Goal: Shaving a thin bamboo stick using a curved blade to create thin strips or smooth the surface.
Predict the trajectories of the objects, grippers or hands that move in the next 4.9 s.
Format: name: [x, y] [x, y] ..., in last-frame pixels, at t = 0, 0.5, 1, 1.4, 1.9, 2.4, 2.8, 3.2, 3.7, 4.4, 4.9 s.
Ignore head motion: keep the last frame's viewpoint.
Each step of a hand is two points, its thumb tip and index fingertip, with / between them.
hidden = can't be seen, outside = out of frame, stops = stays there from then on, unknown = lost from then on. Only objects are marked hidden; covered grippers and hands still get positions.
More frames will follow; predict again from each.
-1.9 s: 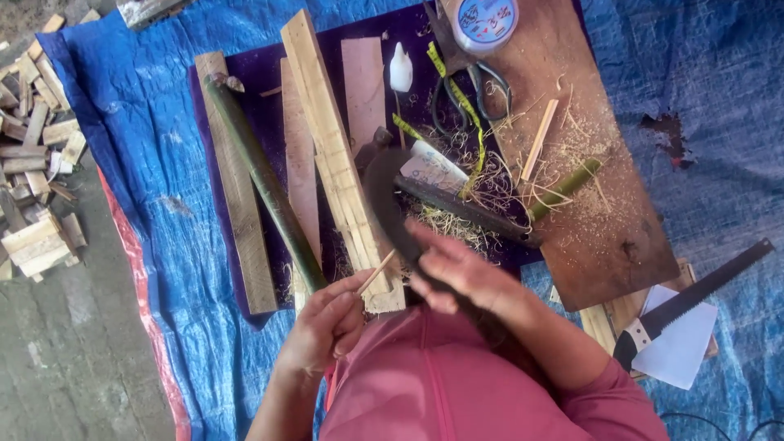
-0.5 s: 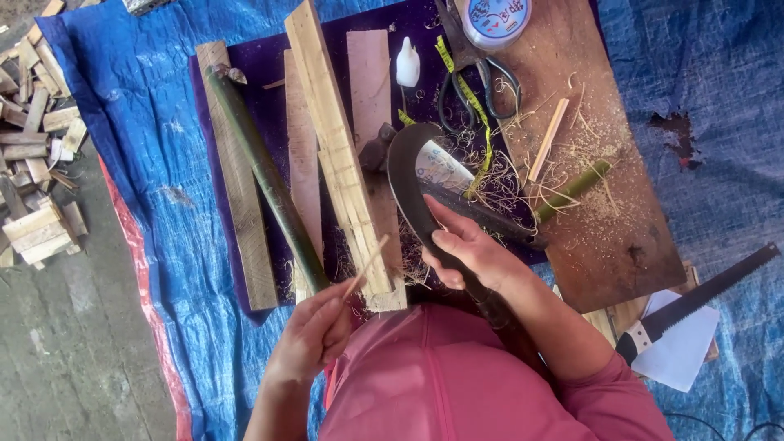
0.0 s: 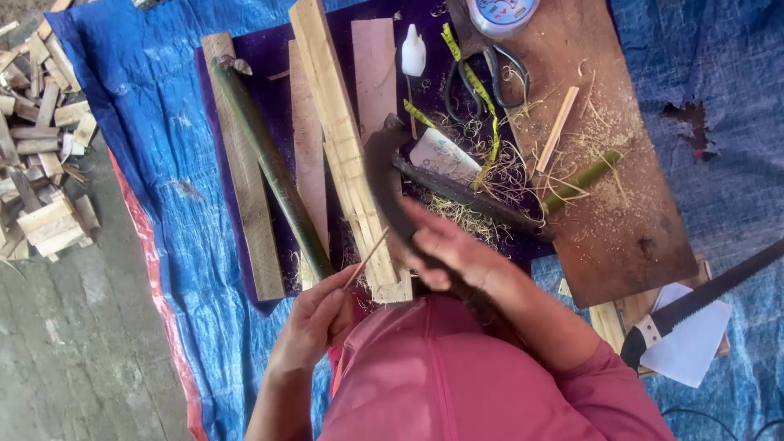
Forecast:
dark curved billhook knife: [410, 235] [367, 280] [367, 272] [414, 229] [420, 223] [430, 222] [391, 244] [379, 260] [377, 261] [390, 249] [407, 236]
thin bamboo stick: [358, 272] [360, 249] [352, 247] [340, 258] [334, 264] [348, 266] [367, 250] [374, 235] [370, 239] [370, 254] [363, 261]
left hand: [339, 297]/[353, 265] [344, 274]/[358, 280] [334, 271]/[358, 272] [320, 284]/[342, 266] [316, 280]/[340, 270] [330, 287]/[348, 283] [356, 268]/[370, 253] [356, 258]/[374, 251] [355, 262]/[372, 257] [351, 270]/[366, 258] [345, 279]/[361, 264]
right hand: [422, 240]/[395, 197] [377, 281]/[353, 239] [369, 273]/[362, 227] [414, 221]/[397, 189] [425, 224]/[404, 193] [433, 224]/[411, 186] [403, 255]/[373, 231] [387, 261]/[371, 219] [386, 266]/[369, 224] [403, 252]/[380, 232] [417, 238]/[397, 205]

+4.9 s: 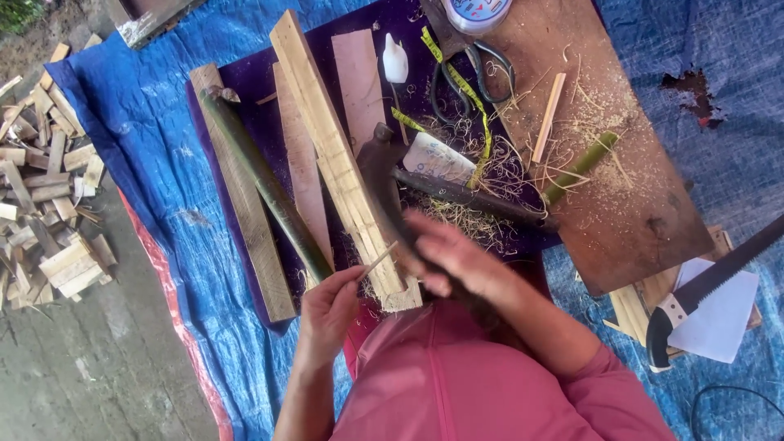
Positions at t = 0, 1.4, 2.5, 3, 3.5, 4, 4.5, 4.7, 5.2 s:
dark curved billhook knife: [407, 241] [429, 227] [394, 267] [434, 233] [400, 253] [394, 259] [440, 236] [390, 271] [397, 264]
thin bamboo stick: [366, 271] [359, 268] [373, 240] [361, 265] [379, 253] [377, 235] [356, 249] [382, 247] [390, 241]
left hand: [351, 290]/[365, 273] [347, 285]/[363, 273] [361, 263]/[386, 254] [350, 279]/[372, 282] [364, 266]/[384, 267] [367, 255]/[384, 248] [351, 267]/[363, 259] [369, 268]/[378, 268] [378, 260]/[389, 259]
right hand: [416, 242]/[394, 211] [437, 230]/[422, 199] [396, 272]/[375, 226] [436, 239]/[420, 195] [410, 257]/[384, 238] [405, 267]/[393, 213] [440, 235]/[425, 190] [397, 280]/[378, 234] [403, 276]/[384, 226]

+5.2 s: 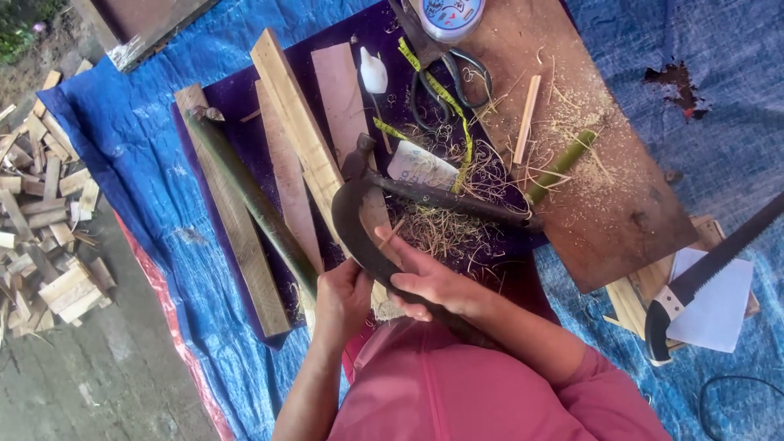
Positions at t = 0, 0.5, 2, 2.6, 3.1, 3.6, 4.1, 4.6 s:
dark curved billhook knife: [385, 271] [398, 267] [391, 274] [399, 271] [408, 273] [477, 236] [455, 260] [472, 252]
thin bamboo stick: [379, 247] [376, 248] [387, 251] [389, 250] [379, 261] [373, 272] [389, 238] [423, 251]
left hand: [368, 268]/[379, 266] [365, 267]/[381, 256] [377, 258]/[394, 268] [382, 261]/[397, 269] [364, 271]/[384, 262] [359, 287]/[380, 274] [387, 239]/[395, 239] [406, 260]/[421, 249]
right hand: [391, 282]/[371, 233] [401, 275]/[391, 226] [400, 285]/[379, 236] [407, 278]/[385, 231] [413, 281]/[394, 231] [477, 221]/[455, 188] [467, 266]/[418, 244] [477, 254]/[458, 217]

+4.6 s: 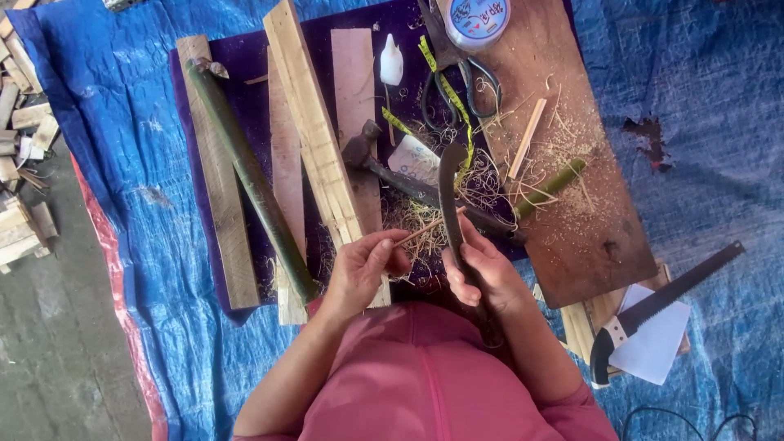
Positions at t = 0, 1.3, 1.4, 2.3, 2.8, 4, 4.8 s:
dark curved billhook knife: [457, 245] [430, 246] [405, 257] [427, 245] [393, 257] [407, 253] [423, 243]
thin bamboo stick: [410, 236] [394, 234] [392, 225] [384, 236] [389, 228] [377, 231] [378, 242]
left hand: [392, 243]/[408, 234] [373, 244]/[387, 255] [375, 238]/[385, 247] [363, 245]/[373, 255] [366, 243]/[376, 248] [363, 246]/[374, 240] [363, 252]/[361, 265]
right hand: [461, 248]/[450, 208] [434, 249]/[421, 201] [414, 267]/[402, 216] [431, 245]/[417, 208] [401, 266]/[383, 227] [411, 260]/[409, 205] [424, 252]/[407, 213]

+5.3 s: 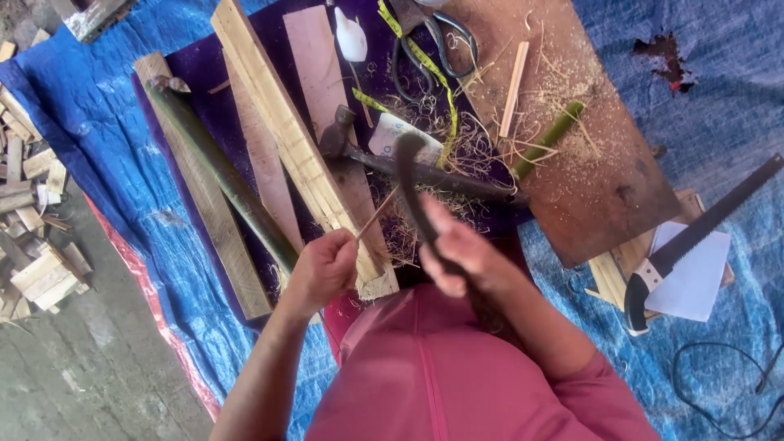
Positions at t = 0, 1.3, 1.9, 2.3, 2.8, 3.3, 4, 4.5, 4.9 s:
dark curved billhook knife: [430, 238] [399, 260] [415, 249] [469, 205] [473, 205] [466, 210] [393, 264] [394, 265] [391, 272]
thin bamboo stick: [368, 224] [392, 225] [387, 236] [378, 242] [382, 248] [377, 244] [392, 236] [391, 243] [386, 243]
left hand: [354, 244]/[359, 263] [383, 245]/[389, 259] [371, 246]/[367, 272] [359, 259]/[353, 285] [364, 268]/[384, 274] [361, 265]/[379, 264] [376, 255]/[389, 270] [372, 263]/[377, 287] [373, 261]/[360, 286]
right hand: [435, 236]/[410, 191] [404, 268]/[378, 218] [419, 259]/[409, 192] [472, 207]/[456, 166] [474, 210]/[457, 169] [468, 211]/[452, 173] [400, 270]/[373, 228] [398, 277]/[371, 260] [400, 276]/[389, 222]

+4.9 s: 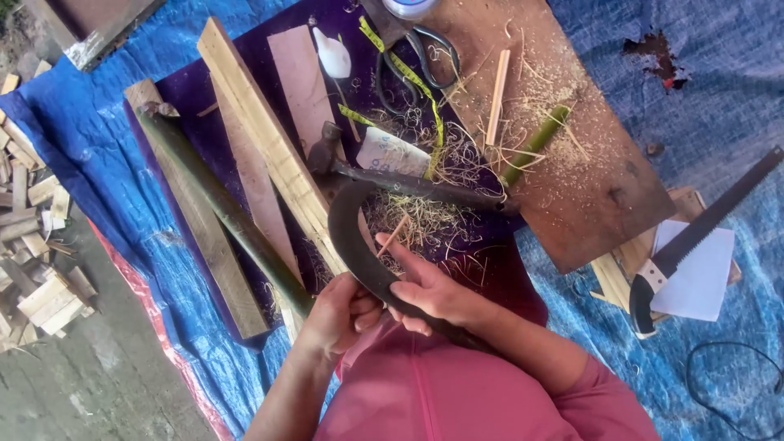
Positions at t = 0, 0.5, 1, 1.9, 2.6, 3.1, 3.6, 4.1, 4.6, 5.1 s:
dark curved billhook knife: [382, 283] [411, 247] [396, 269] [408, 262] [449, 239] [407, 266] [406, 264] [421, 256] [414, 257] [397, 267]
thin bamboo stick: [379, 254] [374, 286] [380, 268] [378, 265] [373, 272] [379, 261] [373, 259] stops
left hand: [366, 272]/[353, 298] [360, 301]/[344, 330] [370, 277]/[360, 303] [370, 273]/[352, 300] [358, 287]/[344, 318] [370, 276]/[358, 304] [365, 272]/[370, 299] [370, 277]/[386, 279] [370, 276]/[381, 283] [373, 274]/[382, 271]
right hand: [391, 287]/[380, 233] [424, 255]/[394, 227] [410, 277]/[385, 247] [420, 266]/[397, 235] [451, 246]/[440, 194] [413, 275]/[388, 238] [415, 280]/[391, 226] [431, 269]/[409, 213] [422, 266]/[395, 217] [408, 281]/[384, 231]

